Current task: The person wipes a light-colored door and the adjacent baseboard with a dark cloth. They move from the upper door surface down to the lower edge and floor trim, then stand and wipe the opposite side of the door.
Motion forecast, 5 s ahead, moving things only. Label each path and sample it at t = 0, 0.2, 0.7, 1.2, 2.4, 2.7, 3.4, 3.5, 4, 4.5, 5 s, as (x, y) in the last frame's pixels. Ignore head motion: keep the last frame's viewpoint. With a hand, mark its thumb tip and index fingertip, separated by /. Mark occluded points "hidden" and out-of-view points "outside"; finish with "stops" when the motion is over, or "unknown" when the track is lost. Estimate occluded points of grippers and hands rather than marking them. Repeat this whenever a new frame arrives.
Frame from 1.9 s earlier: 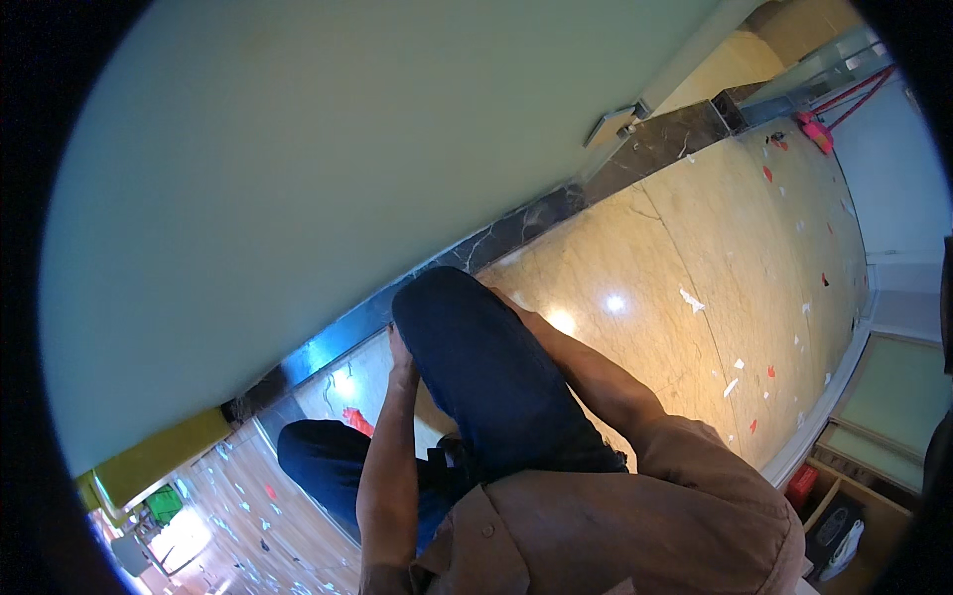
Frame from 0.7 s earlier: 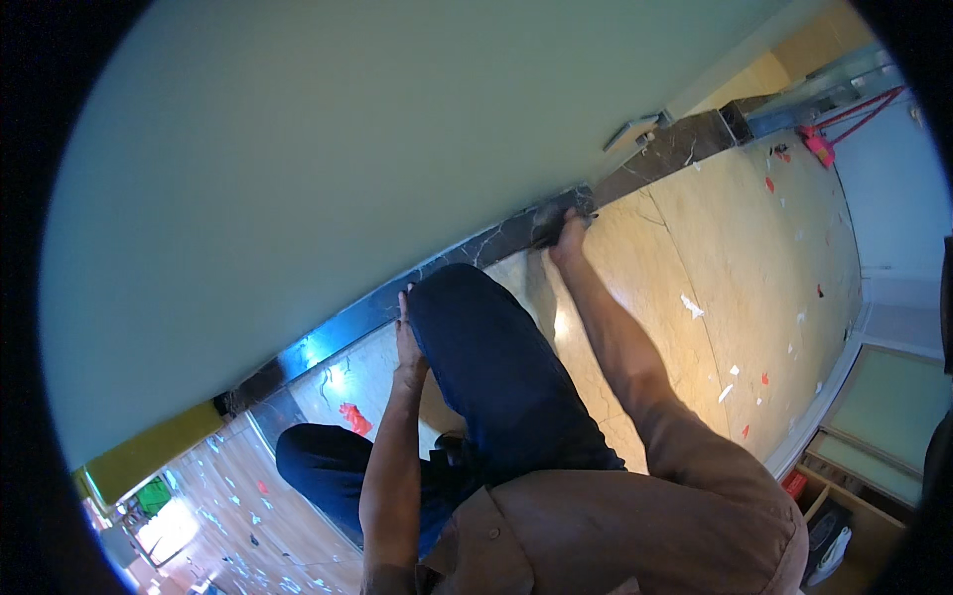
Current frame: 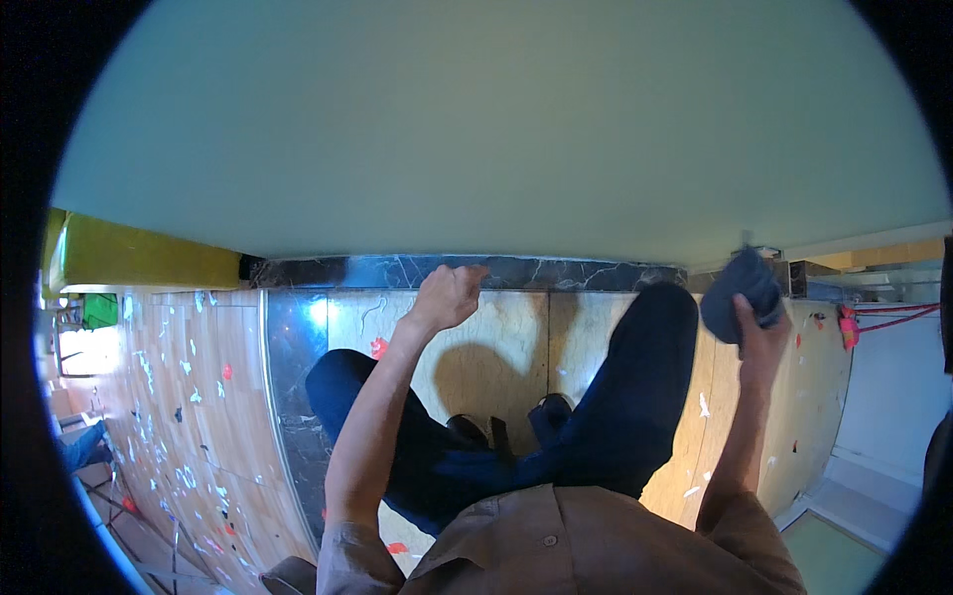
dark blue-gray cloth: (740, 295) (564, 319) (625, 283) (491, 284) (384, 292) (354, 278) (322, 290) (299, 289) (345, 292) (529, 345) (406, 287)
left hand: (471, 288)/(481, 278) (490, 305)/(503, 289) (502, 316)/(516, 301) (468, 282)/(474, 261) (353, 381)/(342, 374) (351, 377)/(342, 371) (362, 361)/(352, 356) (362, 360)/(353, 354) (359, 364)/(352, 359) (347, 359)/(347, 357) (342, 305)/(335, 289)
right hand: (725, 296)/(727, 284) (577, 299)/(585, 299) (645, 269)/(633, 259) (512, 264)/(497, 259) (386, 272)/(377, 266) (380, 284)/(359, 276) (343, 294)/(323, 287) (318, 292)/(302, 285) (365, 298)/(346, 288) (536, 332)/(536, 329) (425, 286)/(404, 269)

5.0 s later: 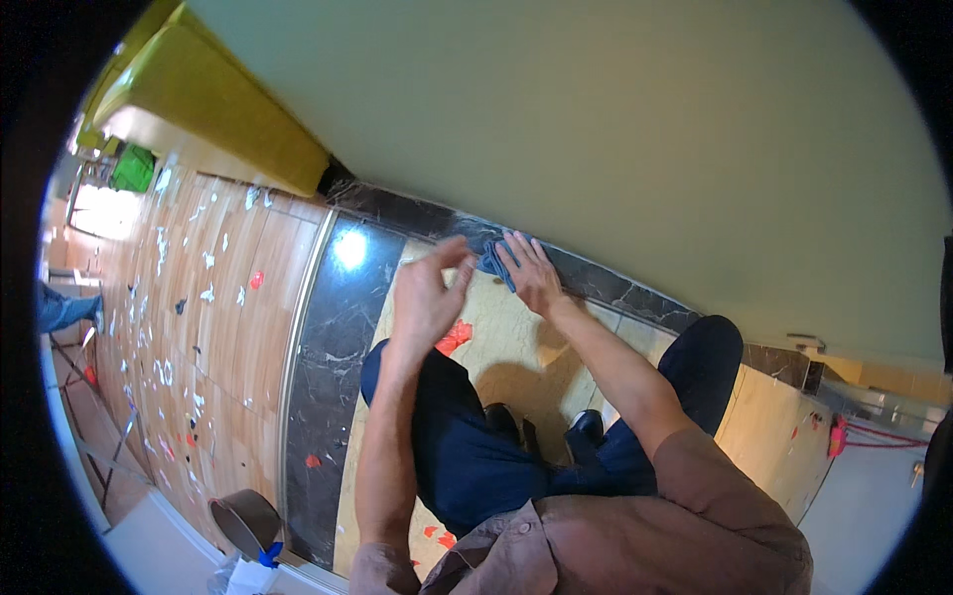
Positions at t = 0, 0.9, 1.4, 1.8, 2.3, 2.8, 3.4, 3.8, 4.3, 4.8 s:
dark blue-gray cloth: (499, 263) (565, 298) (565, 301) (544, 287) (528, 313) (581, 509) outside outside hidden outside
left hand: (467, 258)/(459, 239) (494, 270)/(489, 248) (553, 299)/(547, 300) (533, 292)/(537, 288) (515, 332)/(529, 311) (569, 521)/(570, 491) unknown
right hand: (517, 269)/(503, 245) (570, 302)/(566, 285) (567, 326)/(565, 275) (592, 279)/(581, 271) (548, 306)/(578, 296) (630, 480)/(636, 462) outside outside unknown

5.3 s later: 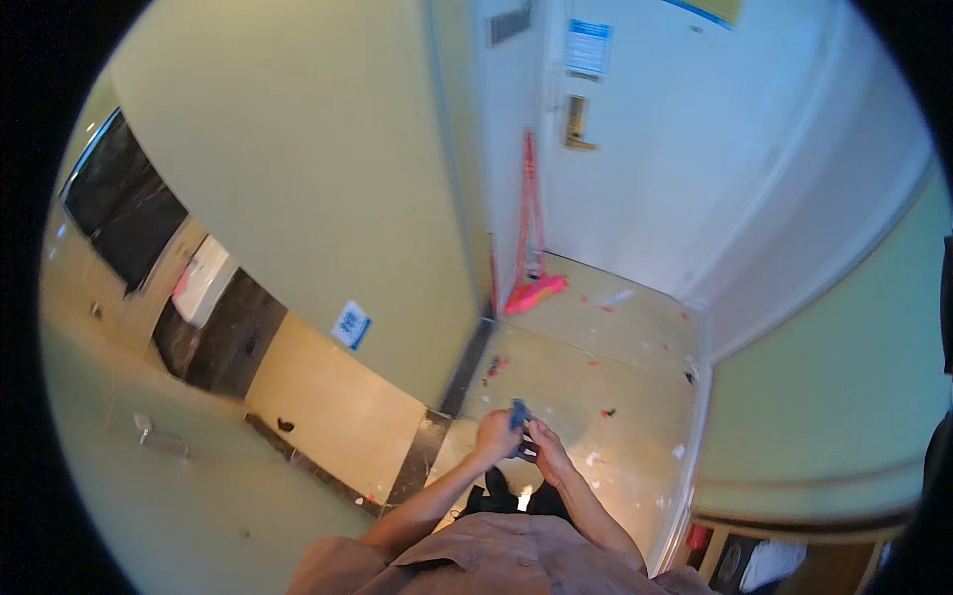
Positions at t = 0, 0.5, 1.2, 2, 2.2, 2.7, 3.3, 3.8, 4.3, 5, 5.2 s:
dark blue-gray cloth: (520, 424) (453, 308) (263, 211) (210, 135) (257, 151) (311, 125) (370, 97) (405, 73) (406, 32) (431, 168) (408, 104)
left hand: (523, 428)/(515, 420) (464, 333)/(455, 321) (238, 261)/(215, 266) (232, 286)/(223, 274) (253, 269)/(228, 259) (326, 184)/(309, 179) (390, 121)/(376, 107) (380, 118)/(364, 111) (380, 115)/(363, 109) (381, 119)/(364, 114) (389, 122)/(377, 119)
right hand: (534, 426)/(526, 423) (464, 292)/(454, 295) (278, 279)/(248, 227) (209, 185)/(192, 139) (242, 198)/(229, 155) (298, 160)/(288, 125) (358, 126)/(353, 95) (386, 97)/(391, 64) (390, 59)/(395, 26) (430, 187)/(429, 161) (402, 134)/(401, 106)

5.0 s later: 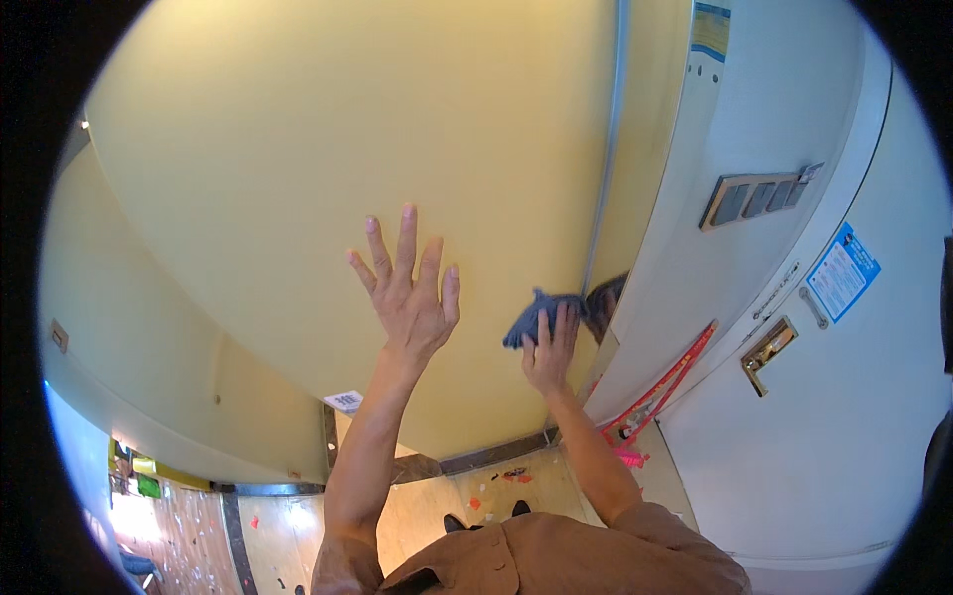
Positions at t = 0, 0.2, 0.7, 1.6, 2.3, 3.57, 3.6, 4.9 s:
dark blue-gray cloth: (542, 317) (538, 236) (528, 286) (487, 285) (378, 297) (318, 385) (322, 387) (375, 419)
left hand: (447, 263)/(434, 240) (450, 277)/(442, 261) (529, 377)/(529, 369) (457, 295)/(462, 300) (359, 308)/(359, 312) (303, 381)/(309, 390) (307, 384)/(314, 392) (365, 424)/(368, 428)
right hand: (526, 336)/(544, 309) (506, 273)/(522, 236) (502, 310)/(513, 281) (476, 311)/(475, 310) (400, 285)/(383, 298) (322, 387)/(316, 385) (327, 389)/(321, 387) (376, 421)/(372, 419)

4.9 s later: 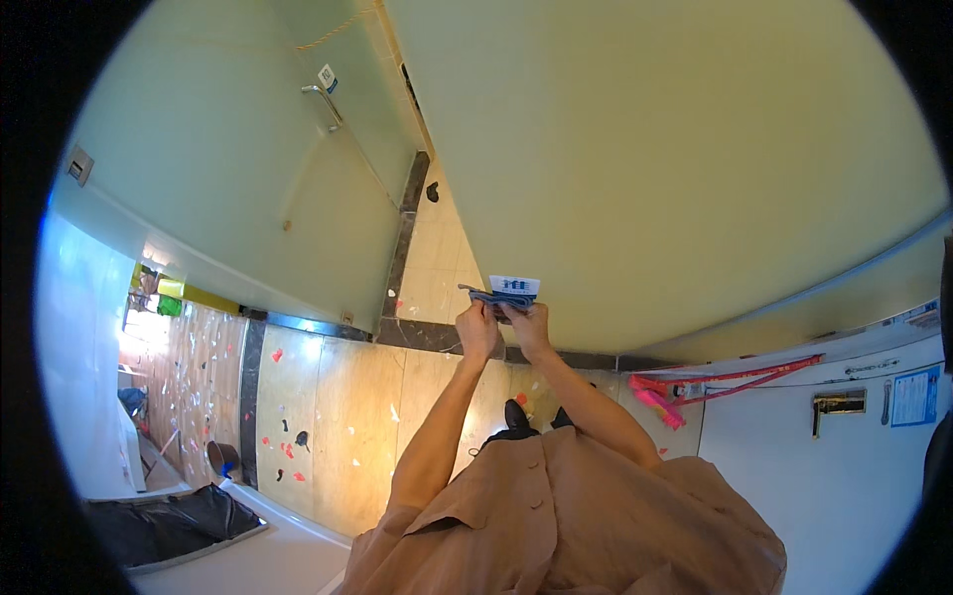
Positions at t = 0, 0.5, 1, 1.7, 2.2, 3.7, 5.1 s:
dark blue-gray cloth: (503, 302) (563, 299) (568, 301) (604, 271) (631, 308) (725, 303) (744, 300)
left hand: (489, 304)/(489, 309) (556, 302)/(551, 311) (555, 300)/(549, 312) (589, 267)/(598, 273) (622, 309)/(614, 317) (725, 309)/(709, 316) (740, 310)/(729, 318)
right hand: (504, 305)/(499, 301) (572, 303)/(568, 300) (575, 300)/(570, 299) (620, 273)/(612, 269) (643, 310)/(637, 308) (722, 307)/(727, 302) (717, 308)/(745, 303)

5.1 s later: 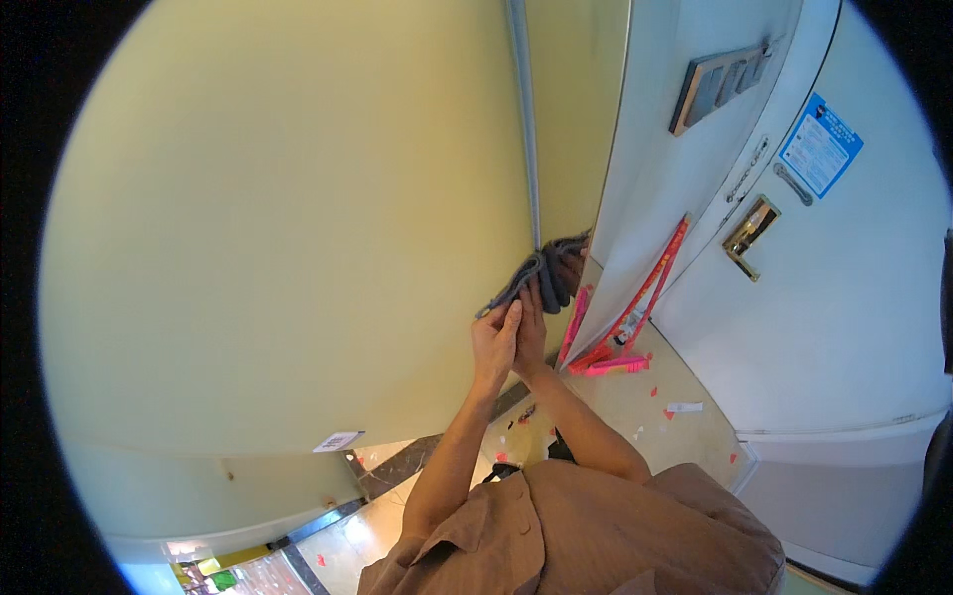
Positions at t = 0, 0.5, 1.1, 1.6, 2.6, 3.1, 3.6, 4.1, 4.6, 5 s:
dark blue-gray cloth: (518, 284) (516, 311) (568, 264) (568, 258) (579, 171) (564, 308) (565, 371) (479, 400) (381, 395) (381, 417)
left hand: (514, 301)/(520, 311) (504, 312)/(510, 325) (578, 293)/(557, 256) (592, 285)/(565, 254) (611, 198)/(553, 158) (584, 322)/(550, 304) (556, 362)/(557, 355) (451, 399)/(475, 383) (386, 409)/(366, 400) (368, 437)/(353, 433)
right hand: (500, 314)/(522, 284) (530, 310)/(538, 295) (594, 283)/(598, 281) (582, 311)/(588, 279) (579, 286)/(599, 212) (578, 360)/(576, 333) (583, 378)/(579, 361) (472, 401)/(478, 399) (380, 403)/(384, 405) (390, 410)/(393, 413)

